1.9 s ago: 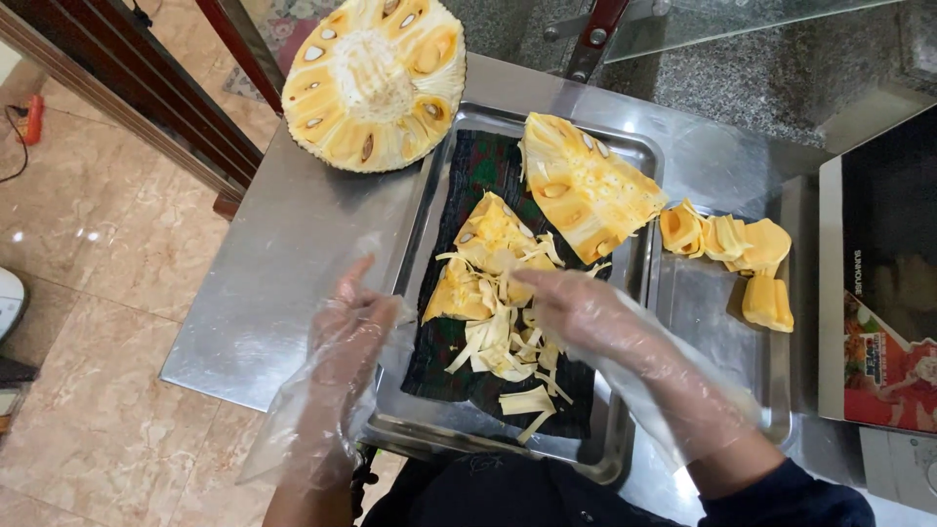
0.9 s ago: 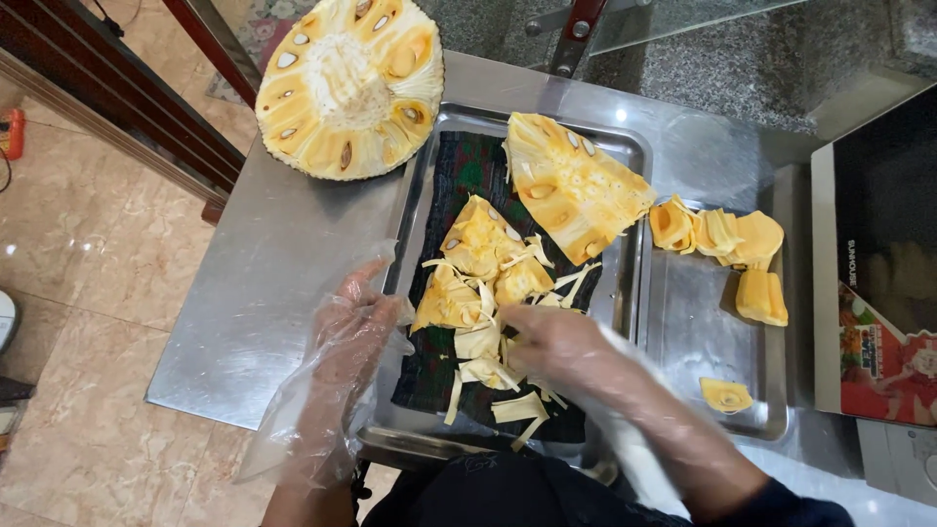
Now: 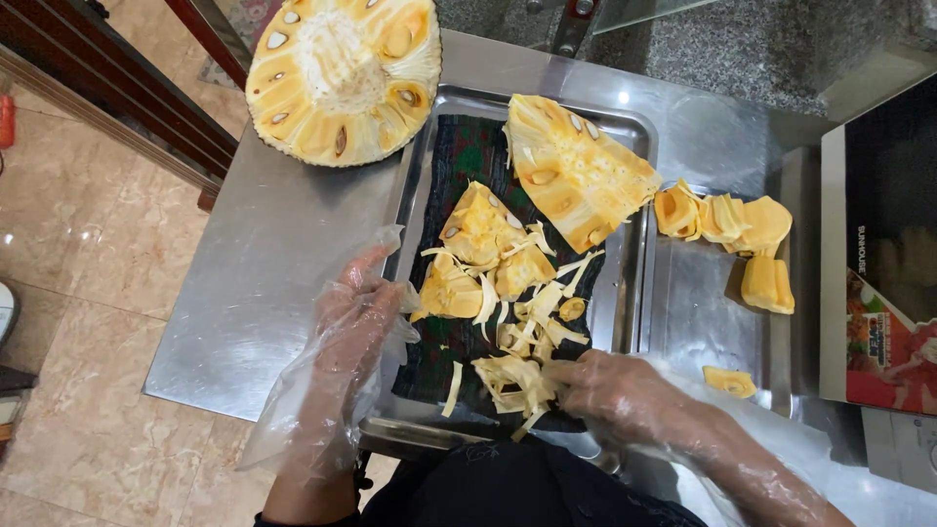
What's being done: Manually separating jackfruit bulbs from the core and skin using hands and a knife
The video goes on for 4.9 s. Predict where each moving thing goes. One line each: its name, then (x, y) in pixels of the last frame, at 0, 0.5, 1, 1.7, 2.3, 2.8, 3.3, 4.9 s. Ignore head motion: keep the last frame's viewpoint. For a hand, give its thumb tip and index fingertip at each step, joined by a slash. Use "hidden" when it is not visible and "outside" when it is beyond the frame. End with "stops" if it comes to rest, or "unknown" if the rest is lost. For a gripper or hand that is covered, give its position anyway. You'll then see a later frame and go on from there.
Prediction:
small triangular jackfruit chunk: (480, 225) (480, 225) (480, 225) (486, 217) (501, 198) (488, 188) (478, 181) (485, 211)
yellow jackfruit bulb with white fibres: (524, 271) (524, 271) (515, 271) (526, 252) (530, 243) (516, 232) (507, 229) (566, 285)
left hand: (401, 284)/(392, 245) (396, 281)/(389, 246) (409, 282)/(399, 247) (486, 251)/(470, 227) (482, 222)/(489, 181) (469, 212)/(476, 163) (472, 220)/(458, 163) (554, 276)/(552, 225)
right hand: (586, 398)/(557, 401) (572, 295)/(540, 254) (549, 278)/(501, 250) (547, 263)/(515, 219) (558, 261)/(528, 216) (547, 250)/(558, 187) (490, 251)/(513, 193) (592, 280)/(602, 209)

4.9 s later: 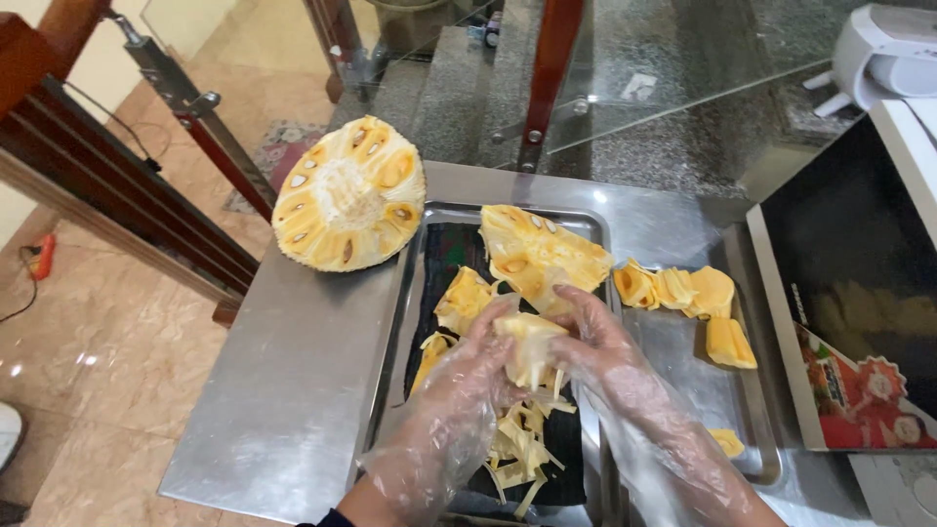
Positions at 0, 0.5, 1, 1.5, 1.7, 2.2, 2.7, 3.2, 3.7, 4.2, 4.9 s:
yellow jackfruit bulb with white fibres: (529, 347) (489, 331) (481, 347) (488, 367) (476, 345) (473, 337) (472, 336) (478, 333) (481, 337) (483, 346) (485, 335)
left hand: (514, 338)/(515, 301) (469, 327)/(471, 301) (487, 344)/(468, 317) (463, 359)/(482, 332) (452, 342)/(457, 322) (458, 342)/(448, 301) (451, 340)/(448, 309) (464, 337)/(455, 311) (475, 347)/(451, 314) (486, 347)/(455, 324) (446, 327)/(480, 312)
right hand: (553, 343)/(558, 286) (533, 366)/(547, 298) (519, 342)/(518, 341) (533, 325)/(527, 300) (524, 379)/(514, 312) (531, 352)/(534, 343) (546, 352)/(534, 337) (516, 360)/(520, 341) (527, 362)/(526, 358) (536, 356)/(534, 360) (570, 340)/(570, 308)

